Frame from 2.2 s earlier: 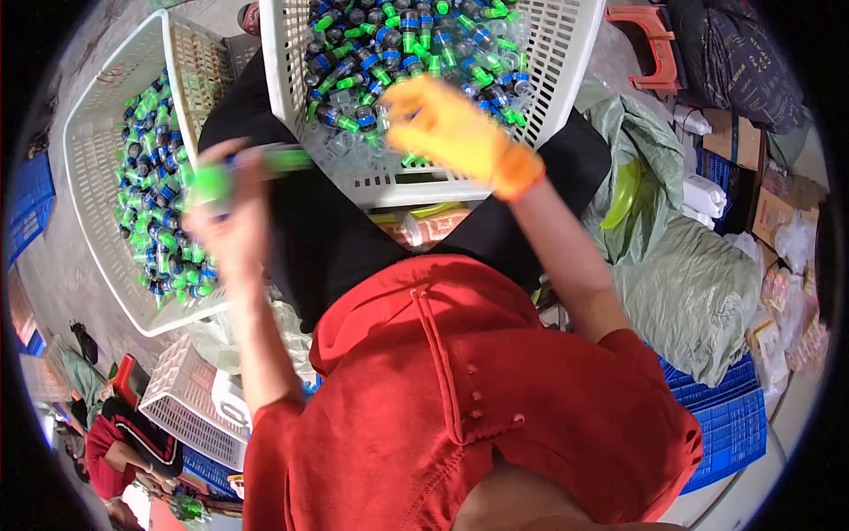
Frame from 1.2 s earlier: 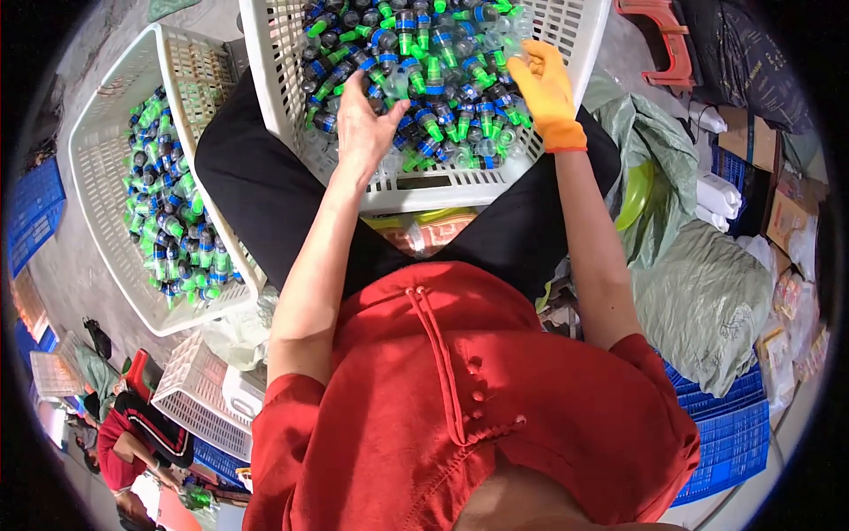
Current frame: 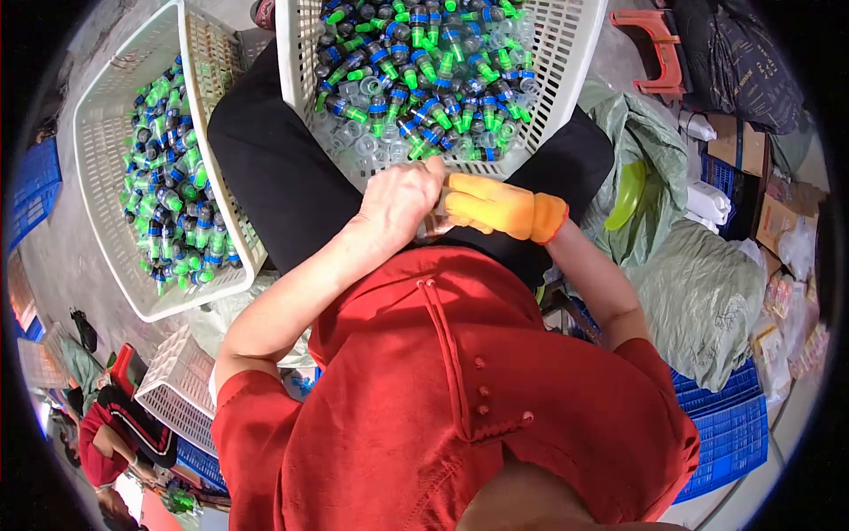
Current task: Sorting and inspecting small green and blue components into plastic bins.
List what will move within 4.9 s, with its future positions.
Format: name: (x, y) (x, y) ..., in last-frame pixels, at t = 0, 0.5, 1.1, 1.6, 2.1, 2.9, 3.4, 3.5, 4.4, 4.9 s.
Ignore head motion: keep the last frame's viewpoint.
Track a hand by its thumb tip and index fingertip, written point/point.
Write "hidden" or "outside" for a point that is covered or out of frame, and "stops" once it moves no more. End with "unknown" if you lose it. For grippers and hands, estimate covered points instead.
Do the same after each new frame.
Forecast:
green and blue component: (435, 202) (431, 178) (414, 148) (367, 116) (349, 104) (353, 133) (341, 180) (231, 188) hidden hidden
green and blue component: hidden hidden hidden hidden (411, 133) (409, 143) (377, 155) (303, 148) hidden hidden
green and blue component: hidden hidden hidden hidden hidden hidden hidden hidden (415, 119) (440, 164)
clear plastic cap: hidden hidden hidden (409, 66) (430, 139) hidden hidden hidden hidden hidden
left hand: (421, 188)/(424, 174) (425, 178)/(413, 166) (399, 148)/(394, 146) (348, 115)/(351, 103) (404, 118)/(403, 119) (391, 136)/(386, 131) (384, 158)/(375, 133) (291, 148)/(272, 125) (412, 107)/(412, 103) (435, 146)/(430, 154)
right hand: (457, 229)/(454, 207) (449, 211)/(441, 187) (419, 178)/(410, 158) (406, 85)/(408, 65) (428, 150)/(427, 118) (417, 160)/(411, 150) (433, 162)/(418, 168) (431, 145)/(420, 128) (518, 87)/(518, 84) (452, 178)/(443, 147)

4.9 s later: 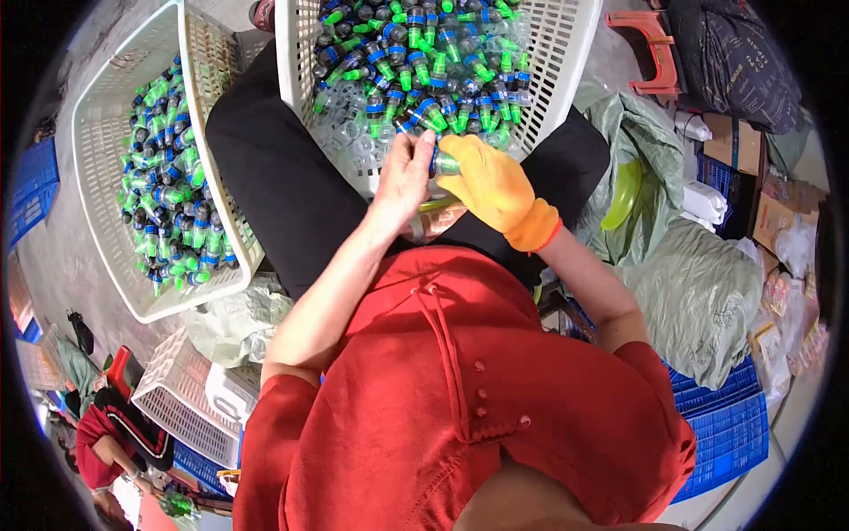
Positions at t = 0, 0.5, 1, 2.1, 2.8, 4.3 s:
green and blue component: (439, 162) (436, 193) (402, 102) (371, 114) (303, 177) hidden
green and blue component: hidden hidden hidden (425, 141) (344, 154) hidden
left hand: (433, 145)/(429, 153) (438, 206)/(434, 191) (376, 99)/(374, 91) (412, 128)/(415, 122) (339, 149)/(328, 133) (343, 120)/(347, 114)
right hand: (450, 176)/(442, 145) (442, 202)/(429, 177) (497, 52)/(510, 38) (436, 154)/(431, 116) (364, 180)/(361, 147) (427, 107)/(428, 85)

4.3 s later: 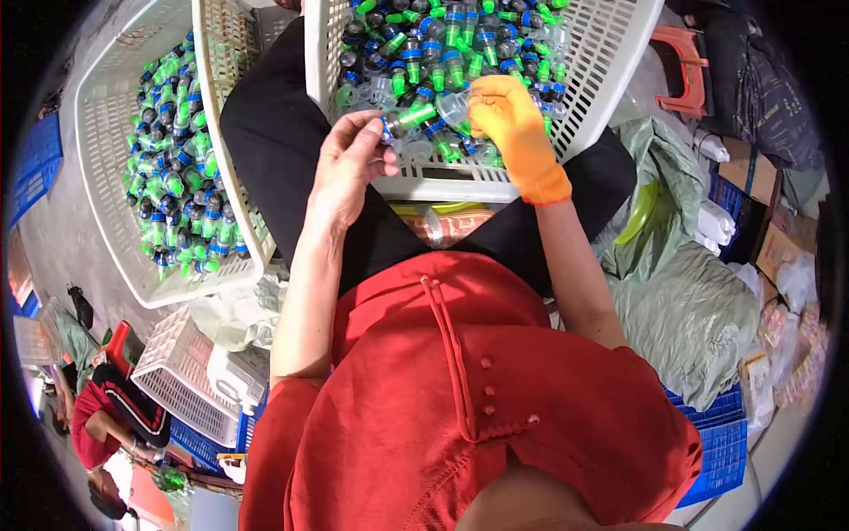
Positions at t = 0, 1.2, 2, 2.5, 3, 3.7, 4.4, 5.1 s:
green and blue component: (403, 121) (390, 231) hidden hidden hidden hidden hidden hidden
green and blue component: hidden hidden hidden (454, 160) (447, 181) (413, 63) (417, 71) (341, 101)
clear plastic cap: (454, 108) (406, 234) hidden hidden hidden hidden hidden hidden
clear plastic cap: hidden hidden (478, 117) (467, 164) (456, 185) (438, 116) (425, 71) (335, 94)
left hand: (377, 123)/(380, 115) (366, 214)/(378, 219) (376, 57)/(371, 49) (434, 157)/(438, 137) (437, 173)/(430, 160) (392, 61)/(389, 52) (398, 84)/(390, 78) (391, 109)/(399, 98)
right hand: (466, 118)/(469, 93) (389, 244)/(387, 207) (470, 130)/(472, 108) (481, 170)/(475, 143) (453, 201)/(455, 165) (466, 139)/(465, 115) (413, 99)/(423, 86) (472, 111)/(471, 92)

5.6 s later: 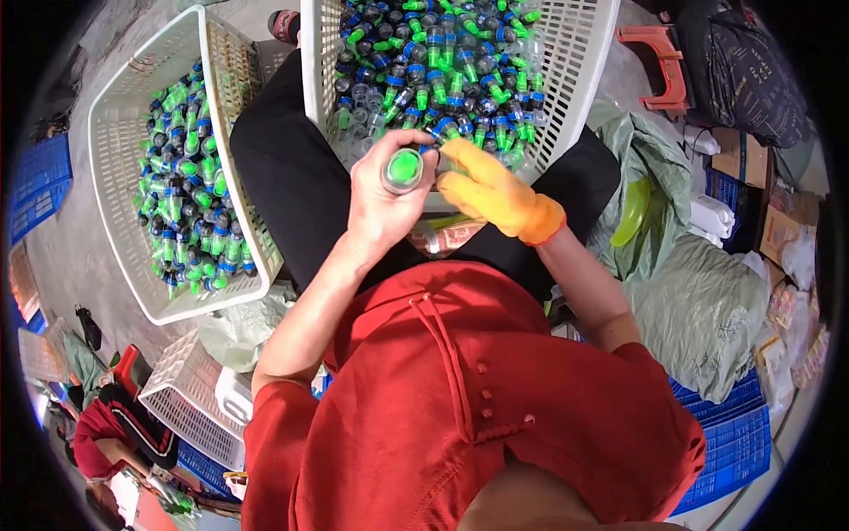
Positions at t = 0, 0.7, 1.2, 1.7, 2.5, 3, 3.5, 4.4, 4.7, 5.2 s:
green and blue component: (403, 169) (371, 135) (233, 151) (147, 176) hidden hidden hidden hidden hidden hidden
green and blue component: hidden hidden hidden hidden (381, 82) (440, 131) (472, 165) (442, 114) (419, 99) (388, 90)
clear plastic cap: (403, 166) (370, 124) (233, 140) (147, 166) hidden hidden hidden hidden hidden hidden
left hand: (428, 151)/(427, 143) (404, 149)/(405, 142) (383, 169)/(377, 160) (170, 173)/(145, 181) (382, 90)/(375, 80) (424, 114)/(424, 125) (479, 180)/(471, 146) (423, 114)/(420, 106) (399, 99)/(393, 87) (412, 105)/(407, 85)
right hand: (440, 192)/(434, 159) (414, 172)/(418, 136) (418, 185)/(396, 175) (386, 77)/(392, 49) (512, 58)/(508, 49) (459, 150)/(458, 119) (487, 182)/(486, 156) (448, 126)/(445, 103) (532, 53)/(528, 37) (520, 94)/(514, 76)

